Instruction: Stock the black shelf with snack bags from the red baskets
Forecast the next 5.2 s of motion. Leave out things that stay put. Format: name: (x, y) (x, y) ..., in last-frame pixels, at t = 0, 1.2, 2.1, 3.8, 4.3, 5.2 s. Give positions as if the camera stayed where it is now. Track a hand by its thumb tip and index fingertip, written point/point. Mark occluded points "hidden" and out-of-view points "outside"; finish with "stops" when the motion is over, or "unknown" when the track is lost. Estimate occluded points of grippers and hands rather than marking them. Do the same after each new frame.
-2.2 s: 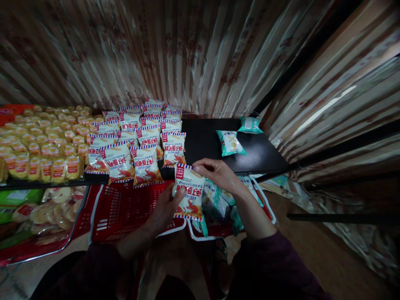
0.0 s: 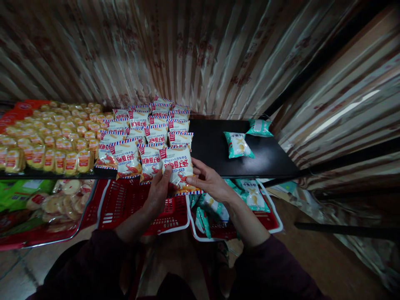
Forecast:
white shrimp snack bag with striped edges: (181, 170) (186, 168) (186, 175) (187, 182) (180, 179) (184, 176)
left hand: (172, 163)/(175, 169) (175, 173)/(176, 168) (176, 175)/(180, 174) (174, 171)/(180, 171) (170, 168)/(176, 168) (173, 170)/(177, 164)
right hand: (187, 181)/(183, 157) (195, 179)/(191, 158) (181, 196)/(185, 168) (196, 166)/(190, 166) (190, 172)/(193, 157) (199, 170)/(193, 168)

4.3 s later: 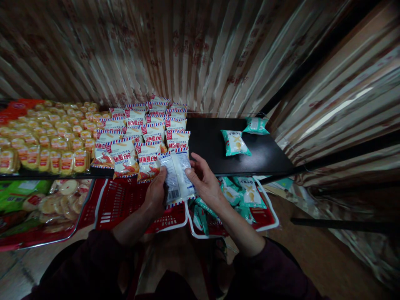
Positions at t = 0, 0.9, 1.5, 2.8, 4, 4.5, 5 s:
white shrimp snack bag with striped edges: (177, 177) (180, 174) (183, 175) (193, 163) (181, 154) stops
left hand: (166, 166)/(173, 167) (169, 168)/(174, 162) (178, 174)/(174, 167) (183, 188)/(188, 168) (173, 178)/(176, 159) (176, 180)/(181, 160) (175, 179)/(178, 160)
right hand: (186, 170)/(190, 155) (195, 167)/(189, 166) (192, 171)/(189, 161) (199, 164)/(197, 151) (186, 158)/(190, 147) (185, 158)/(191, 145) (185, 154)/(186, 144)

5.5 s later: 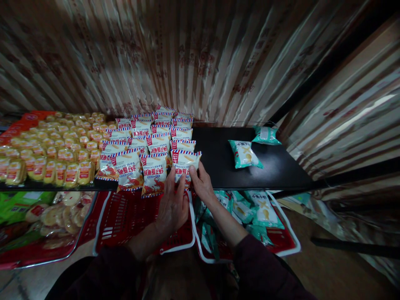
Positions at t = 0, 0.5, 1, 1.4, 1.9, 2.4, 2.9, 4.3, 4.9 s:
left hand: (182, 195)/(187, 174) (183, 194)/(186, 173) (182, 194)/(186, 173) (185, 198)/(190, 177) (187, 201)/(193, 183) (187, 200)/(192, 183) (187, 203)/(193, 187) (197, 213)/(206, 202) (208, 256)/(211, 240)
right hand: (191, 167)/(191, 155) (191, 166)/(191, 155) (190, 166)/(191, 154) (191, 168)/(195, 156) (194, 174)/(196, 163) (193, 172)/(194, 160) (197, 173)/(196, 164) (207, 174)/(205, 166) (206, 219)/(201, 216)

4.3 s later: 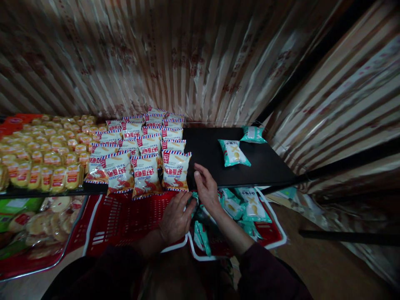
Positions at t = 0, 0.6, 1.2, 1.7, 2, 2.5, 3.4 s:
left hand: (188, 210)/(196, 200) (200, 253)/(203, 237) (198, 252)/(200, 235) (198, 252)/(201, 234) (200, 255)/(201, 236) (202, 257)/(204, 238) (204, 249)/(205, 233)
right hand: (196, 172)/(194, 165) (197, 217)/(193, 214) (204, 233)/(199, 223) (203, 231)/(199, 224) (204, 233)/(197, 224) (207, 232)/(200, 228) (213, 237)/(202, 230)

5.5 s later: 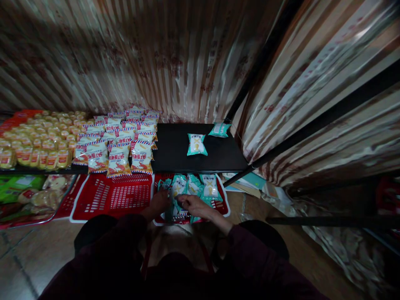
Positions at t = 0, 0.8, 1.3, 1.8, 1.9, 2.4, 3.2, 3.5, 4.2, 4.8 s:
teal and white snack bag: hidden (170, 188) (167, 188) (170, 185) (170, 186) (172, 187) (173, 191) (175, 187) (174, 188) (178, 170)
left hand: (168, 197)/(169, 194) (163, 189)/(165, 182) (160, 187)/(164, 179) (159, 181)/(163, 177) (160, 181)/(163, 178) (165, 182)/(165, 182) (170, 181)/(170, 179) (166, 177)/(168, 180) (170, 172)/(169, 176) (162, 161)/(176, 165)

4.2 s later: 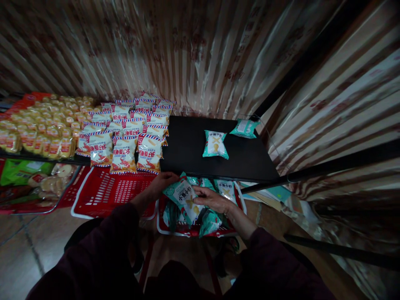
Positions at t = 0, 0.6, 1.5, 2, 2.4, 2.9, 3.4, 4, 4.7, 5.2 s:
teal and white snack bag: (185, 197) (192, 176) (191, 160) (193, 155) (193, 152) (191, 153) (189, 159) (189, 162) (190, 164) (188, 161)
left hand: (181, 177)/(179, 180) (173, 163)/(190, 169) (183, 161)/(176, 153) (185, 161)/(186, 152) unknown
right hand: (193, 201)/(185, 193) (199, 180)/(194, 179) (199, 162)/(196, 158) (200, 158)/(198, 154) (207, 155)/(198, 151) (207, 157)/(197, 150) (204, 164)/(193, 156) (200, 167)/(191, 158) (202, 160)/(200, 152) (200, 171)/(196, 156)

